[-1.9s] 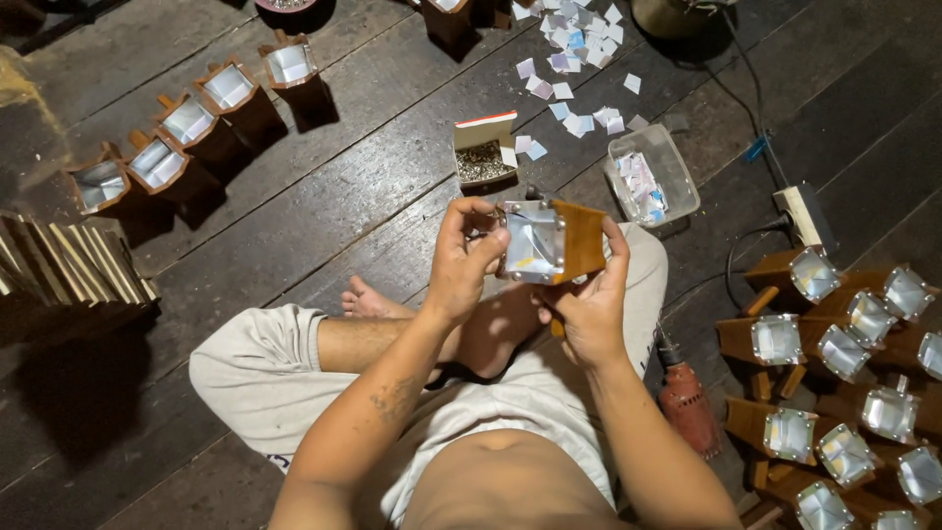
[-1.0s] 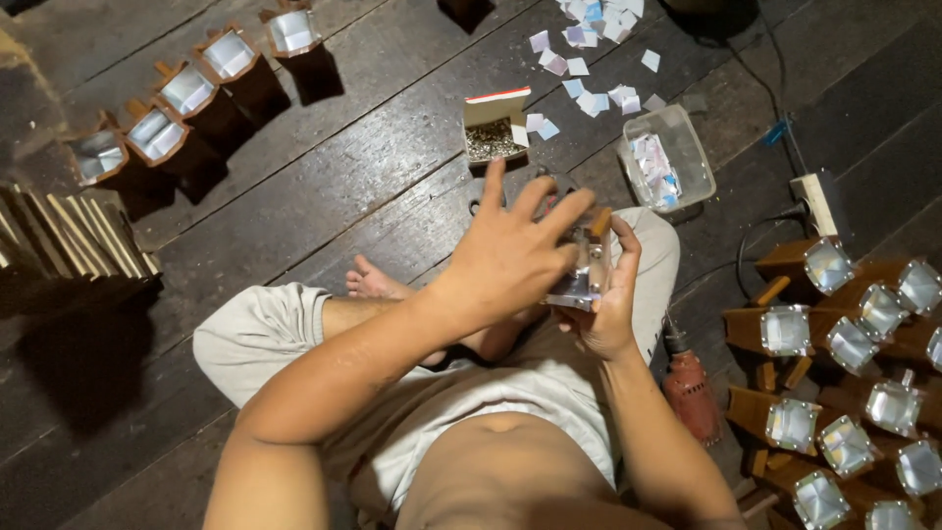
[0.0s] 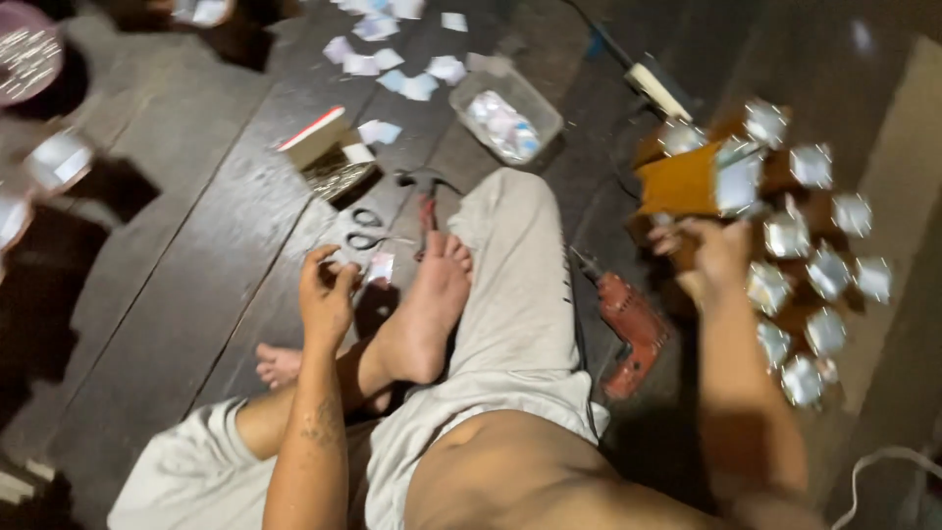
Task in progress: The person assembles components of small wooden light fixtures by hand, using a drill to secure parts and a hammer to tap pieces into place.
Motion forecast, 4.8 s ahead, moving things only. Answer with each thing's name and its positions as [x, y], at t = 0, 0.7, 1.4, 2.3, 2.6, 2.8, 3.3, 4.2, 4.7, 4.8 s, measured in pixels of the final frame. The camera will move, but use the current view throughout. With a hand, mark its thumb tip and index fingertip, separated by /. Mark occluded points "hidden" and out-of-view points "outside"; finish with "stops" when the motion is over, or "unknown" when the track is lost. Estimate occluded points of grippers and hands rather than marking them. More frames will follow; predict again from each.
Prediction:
wooden light fixture with riveted metal rim: [704, 180] [805, 174] [790, 165] stops
wooden light fixture with metal lining: hidden hidden hidden outside outside outside [302, 272] [317, 279] stops
small folded metal strip: hidden [343, 271] hidden [317, 279] [321, 272] [289, 274] [245, 297] [294, 264] [304, 262] [306, 261]
left hand: [351, 266]/[339, 251] [350, 275]/[343, 266] [330, 285]/[326, 279] [317, 277]/[324, 272] [323, 272]/[328, 264] [288, 279]/[292, 271] [257, 276]/[237, 262] [304, 267]/[278, 254] [307, 268]/[292, 252] [307, 267]/[292, 253]
right hand: [682, 226]/[689, 228] [790, 202]/[830, 194] [622, 133]/[642, 107] outside outside outside [328, 265]/[346, 256] [301, 257]/[302, 252] [314, 258]/[307, 252] [316, 257]/[309, 253]

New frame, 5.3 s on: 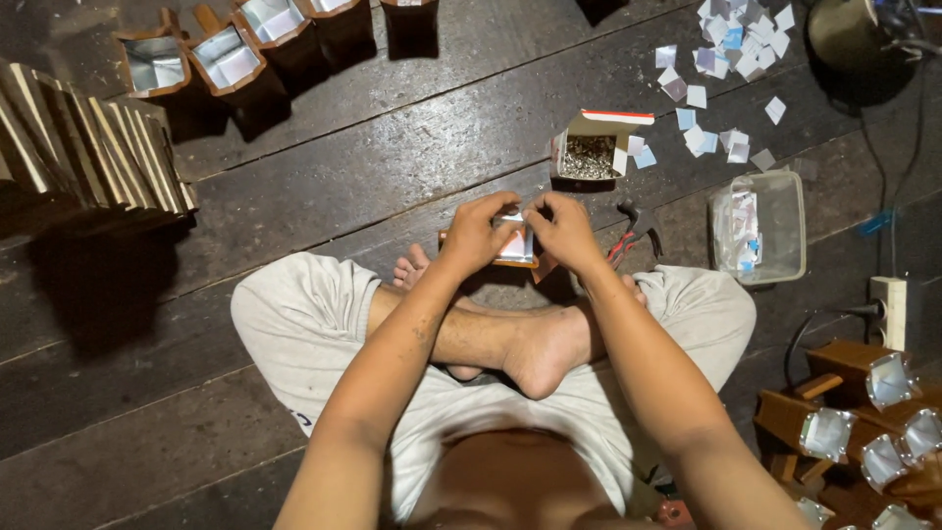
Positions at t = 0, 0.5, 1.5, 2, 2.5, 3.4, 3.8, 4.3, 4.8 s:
red electric drill: [674, 514] [700, 499] [735, 478] [892, 350] [632, 222] [614, 216] [614, 215] [608, 211] [594, 209]
right hand: [527, 214]/[527, 213] [576, 222]/[584, 207] [732, 508]/[729, 482] [872, 425]/outside [673, 293]/[717, 201] [653, 275]/[682, 192] [651, 275]/[679, 193] [633, 262]/[657, 181] [619, 263]/[625, 176]

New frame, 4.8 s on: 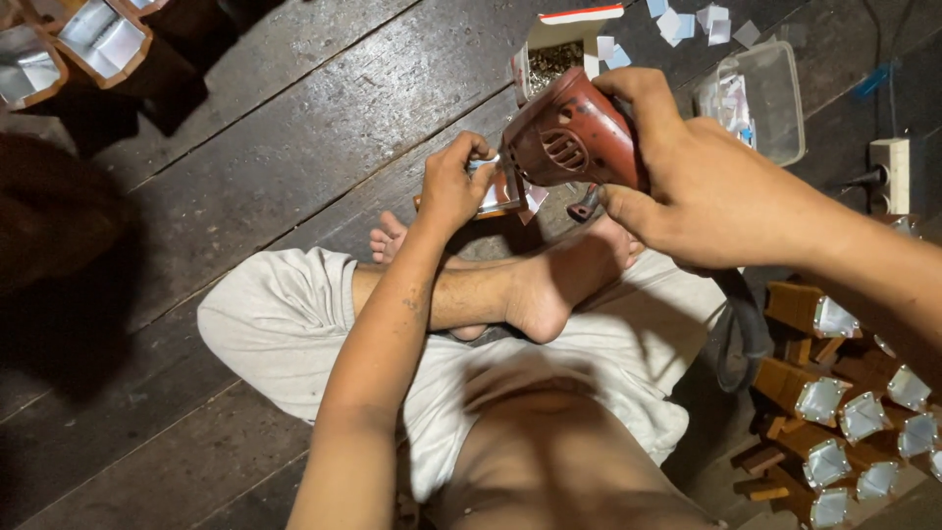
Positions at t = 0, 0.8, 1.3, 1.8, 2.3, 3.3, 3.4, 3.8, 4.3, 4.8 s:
red electric drill: [574, 140] [851, 168] [741, 349] [704, 374] stops
claw hammer with red and black handle: [603, 169] [603, 169] [603, 169] [603, 169] [603, 169] [603, 169] [603, 169] [603, 169] [607, 166] [634, 113]
left hand: [494, 166]/[487, 157] [497, 168]/[485, 158] [489, 164]/[486, 153] [494, 168]/[486, 162] [493, 169]/[477, 174] [489, 168]/[476, 174] [489, 167]/[476, 173] [488, 167]/[473, 173] [490, 170]/[472, 178] [493, 169]/[471, 181]
right hand: [612, 196]/[602, 90] [858, 255]/outside [749, 383]/[728, 354] [757, 229]/[772, 203] [545, 85]/[553, 82] [508, 153]/[508, 138] [503, 156]/[508, 143] [503, 151]/[511, 153] [601, 155]/[632, 151] [619, 141]/[627, 117]

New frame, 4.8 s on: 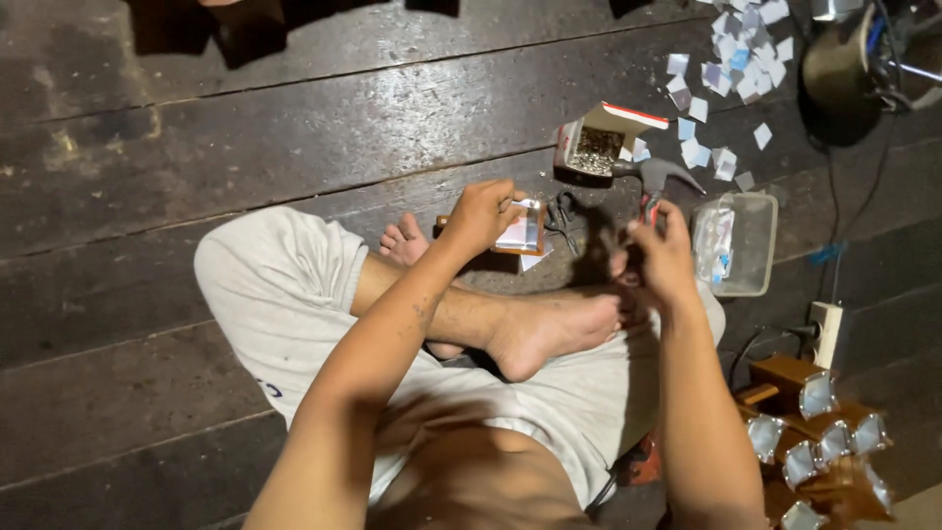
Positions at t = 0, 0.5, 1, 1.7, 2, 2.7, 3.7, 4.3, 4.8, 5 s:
red electric drill: [642, 464] [642, 464] [642, 464] [642, 464] [642, 464] [642, 464] [810, 368] [623, 228] [613, 227] [612, 228]
claw hammer with red and black handle: [649, 209] [585, 234] [581, 227] [565, 230] [612, 225] [607, 236] stops
left hand: [521, 212]/[500, 214] [522, 211]/[499, 214] [521, 208]/[497, 211] [514, 211]/[502, 213] [516, 211]/[501, 211] [510, 212]/[525, 188] [506, 208]/[506, 195] stops
right hand: [632, 227]/[643, 210] [577, 261]/[595, 219] [571, 257]/[588, 217] [560, 263]/[570, 230] [593, 247]/[625, 206] [693, 401]/[722, 420] [795, 413]/[871, 372] [661, 278]/[699, 202] [649, 282]/[686, 203] [649, 281]/[685, 202]

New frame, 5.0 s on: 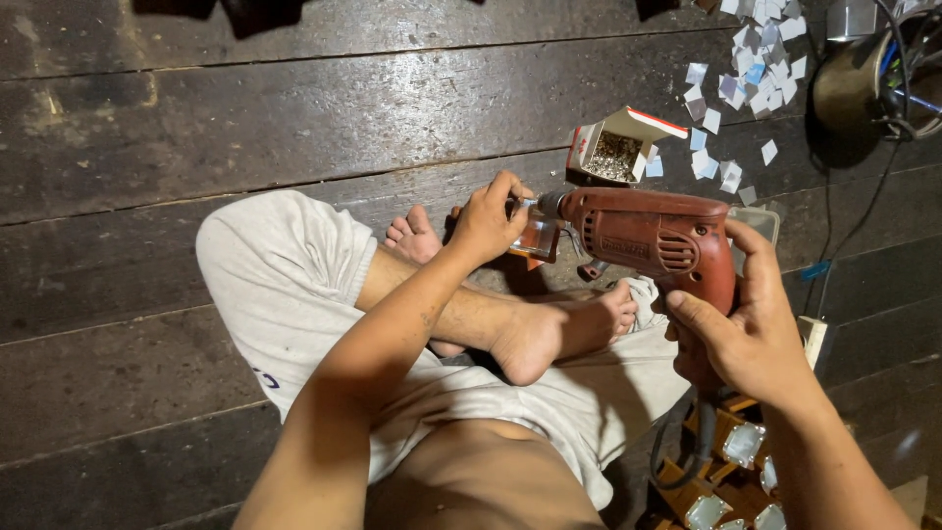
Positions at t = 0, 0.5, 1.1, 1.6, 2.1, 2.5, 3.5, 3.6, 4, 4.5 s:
red electric drill: [656, 247] [654, 244] [638, 236] [632, 234] [724, 272] [788, 436] [633, 462] stops
left hand: [522, 209]/[518, 196] [522, 209]/[517, 197] [519, 211]/[518, 198] [517, 211]/[521, 198] [529, 210]/[519, 201] [522, 208]/[525, 197] [528, 212]/[513, 216] stops
right hand: [678, 300]/[720, 223] [677, 298]/[720, 221] [663, 289]/[701, 215] [653, 291]/[690, 212] [744, 339]/[813, 247] [785, 479]/[783, 441] [631, 173]/[637, 152] [594, 161]/[603, 150] [594, 159]/[603, 147] [613, 173]/[624, 174]

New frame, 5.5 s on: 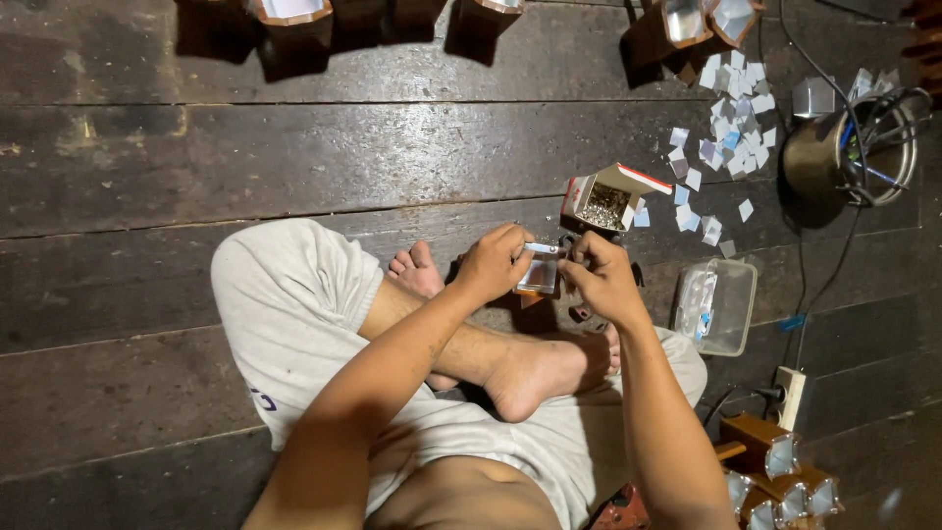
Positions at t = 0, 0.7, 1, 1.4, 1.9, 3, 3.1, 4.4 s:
claw hammer with red and black handle: hidden hidden hidden hidden hidden [581, 290] [558, 289] [577, 285]
right hand: [562, 263]/[576, 268] [551, 266]/[547, 256] [541, 252]/[544, 247] [530, 250]/[534, 244] [531, 249]/[545, 230] [552, 319]/[578, 283] [544, 311]/[562, 272] [557, 313]/[570, 294]

